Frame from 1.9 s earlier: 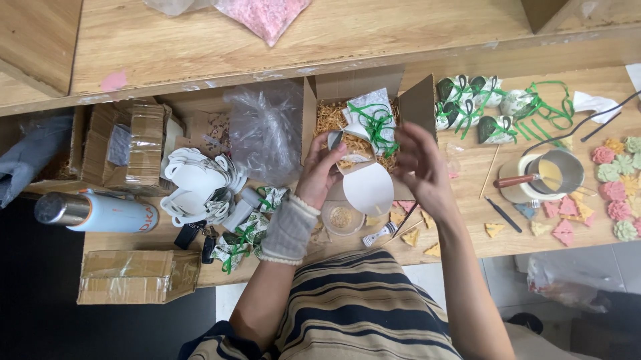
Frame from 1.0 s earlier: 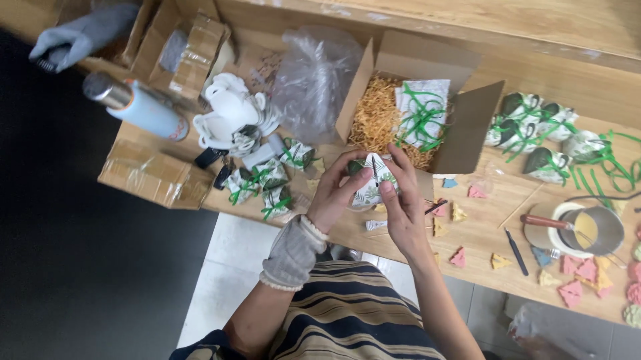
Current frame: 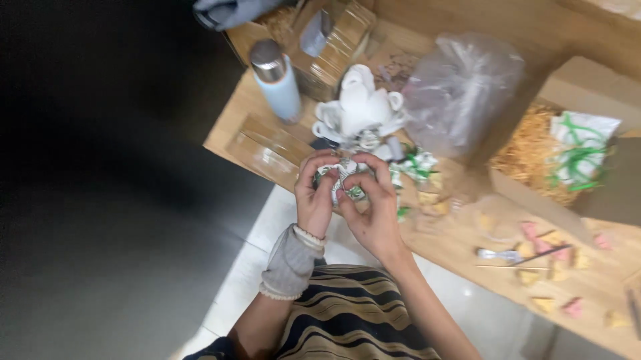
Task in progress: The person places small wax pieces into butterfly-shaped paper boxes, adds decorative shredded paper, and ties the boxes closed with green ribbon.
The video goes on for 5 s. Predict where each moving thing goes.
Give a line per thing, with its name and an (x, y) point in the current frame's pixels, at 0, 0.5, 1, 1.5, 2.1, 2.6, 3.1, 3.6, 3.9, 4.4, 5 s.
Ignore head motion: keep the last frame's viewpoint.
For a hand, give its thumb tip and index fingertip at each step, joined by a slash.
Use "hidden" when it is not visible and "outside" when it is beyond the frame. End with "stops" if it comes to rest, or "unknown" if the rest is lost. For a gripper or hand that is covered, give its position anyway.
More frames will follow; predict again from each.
leaf-patterned paper box: (342, 180) (302, 142) (284, 136) stops
green ribbon: hidden hidden hidden hidden (584, 167) (596, 172) (531, 159) (417, 150) (312, 132) (301, 132) (302, 129)
left hand: (333, 174)/(336, 165) (298, 130)/(305, 126) (293, 123)/(290, 108) (557, 194)/(562, 190) (587, 172)/(585, 166) (625, 154)/(622, 152) (530, 146)/(533, 148) (408, 149)/(410, 142) (275, 139)/(276, 132) (293, 134)/(294, 123) (279, 115)/(280, 119)
right hand: (341, 195)/(347, 188) (299, 155)/(306, 140) (401, 182)/(414, 168) (585, 249)/(586, 245) (632, 277)/(633, 270) (584, 189)/(585, 180) (600, 198)/(625, 174) (424, 156)/(422, 151) (336, 138)/(334, 135) (302, 130)/(302, 127) (322, 136)/(323, 132)

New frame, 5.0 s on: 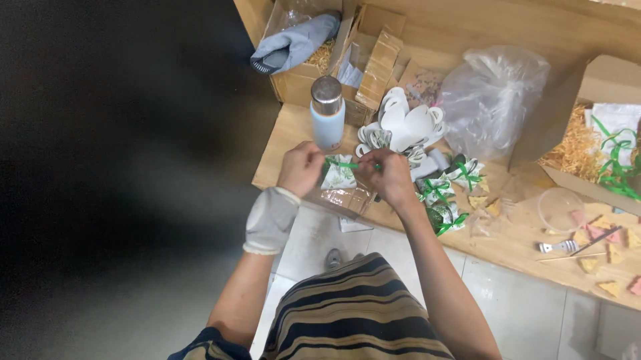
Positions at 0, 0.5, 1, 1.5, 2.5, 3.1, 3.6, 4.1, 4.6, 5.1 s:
leaf-patterned paper box: (339, 172) (339, 172) (339, 172) (339, 172) (339, 172) (339, 172) (339, 172) (344, 161) stops
green ribbon: (343, 164) (334, 178) (353, 184) (344, 184) (343, 180) (326, 175) (337, 171) (353, 169) (352, 163) (355, 163)
left hand: (318, 153)/(319, 156) (306, 180)/(312, 181) (341, 197)/(348, 190) (335, 188)/(333, 182) (335, 190)/(330, 178) (322, 194)/(308, 174) (325, 177)/(325, 173) (338, 182)/(328, 174) (337, 166)/(340, 162) (341, 179)/(336, 176)
right hand: (364, 168)/(363, 164) (356, 174)/(367, 182) (361, 183)/(355, 184) (354, 191)/(351, 187) (362, 186)/(359, 177) (353, 180)/(364, 178) (348, 156)/(351, 160) (355, 171)/(365, 165) (365, 168)/(366, 159) (368, 164)/(368, 165)

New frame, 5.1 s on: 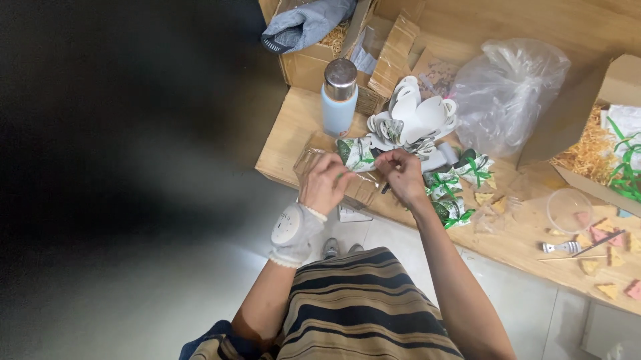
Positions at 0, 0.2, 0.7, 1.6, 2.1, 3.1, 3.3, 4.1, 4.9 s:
green ribbon: (366, 160) (363, 166) (366, 173) (365, 166) (360, 170) (350, 166) stops
left hand: (351, 175)/(346, 172) (366, 189)/(365, 184) (363, 170)/(356, 170) (364, 172)/(363, 167) (356, 171)/(355, 171) (348, 173)/(344, 174) (346, 177)/(344, 176) (343, 171)/(344, 170) (340, 176)/(338, 175)
right hand: (377, 162)/(377, 163) (374, 164)/(372, 164) (380, 173)/(377, 167) (376, 175)/(375, 163) (363, 176)/(360, 173) (357, 175)/(356, 171) (358, 174)/(355, 170) (358, 170)/(358, 170) (359, 170)/(361, 171)

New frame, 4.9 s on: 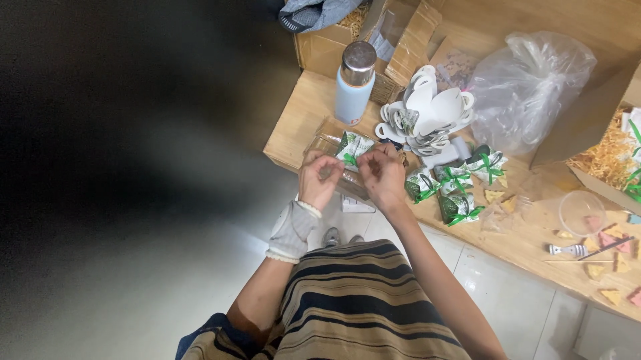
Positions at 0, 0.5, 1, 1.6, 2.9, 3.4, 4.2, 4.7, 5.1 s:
left hand: (341, 166)/(338, 165) (346, 163)/(341, 157) (338, 158)/(337, 160) (343, 171)/(340, 162) (340, 161)/(336, 149) (343, 158)/(343, 148) (353, 162)/(343, 152) (355, 162)/(345, 153) (355, 164)/(346, 159)

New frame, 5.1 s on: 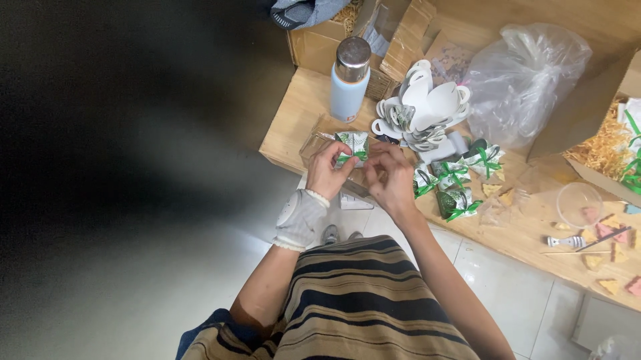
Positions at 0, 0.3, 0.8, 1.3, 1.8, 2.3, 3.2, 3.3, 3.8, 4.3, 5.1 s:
leaf-patterned paper box: (352, 146) (350, 145) (350, 151) (469, 177) (467, 161) (480, 145) stops
green ribbon: (356, 155) (356, 153) (352, 160) (471, 181) (470, 164) (489, 138) stops
left hand: (357, 160)/(348, 155) (355, 160)/(346, 154) (342, 156)/(342, 149) (381, 181)/(381, 169) (372, 200)/(375, 197) (439, 172)/(491, 191) (589, 287)/(590, 297) (597, 280)/(602, 286) (599, 280)/(605, 287) (586, 247)/(588, 252) (544, 226)/(547, 226)
right hand: (370, 166)/(371, 163) (368, 170)/(369, 166) (368, 159)/(365, 148) (480, 194)/(493, 179) (482, 173)/(487, 161) (433, 217)/(449, 190) outside/(624, 359) (637, 354)/outside (633, 344)/(630, 344) (624, 335)/(621, 333) (550, 235)/(552, 231)

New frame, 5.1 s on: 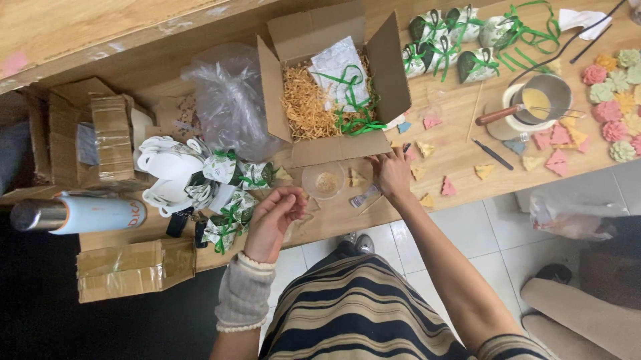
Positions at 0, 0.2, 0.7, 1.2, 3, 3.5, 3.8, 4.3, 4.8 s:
left hand: (289, 199)/(298, 193) (283, 207)/(292, 201) (296, 199)/(305, 195) (339, 196)/(345, 181) unknown
right hand: (373, 161)/(374, 156) (372, 163)/(371, 148) (353, 188)/(353, 160) (374, 195)/(391, 164) unknown

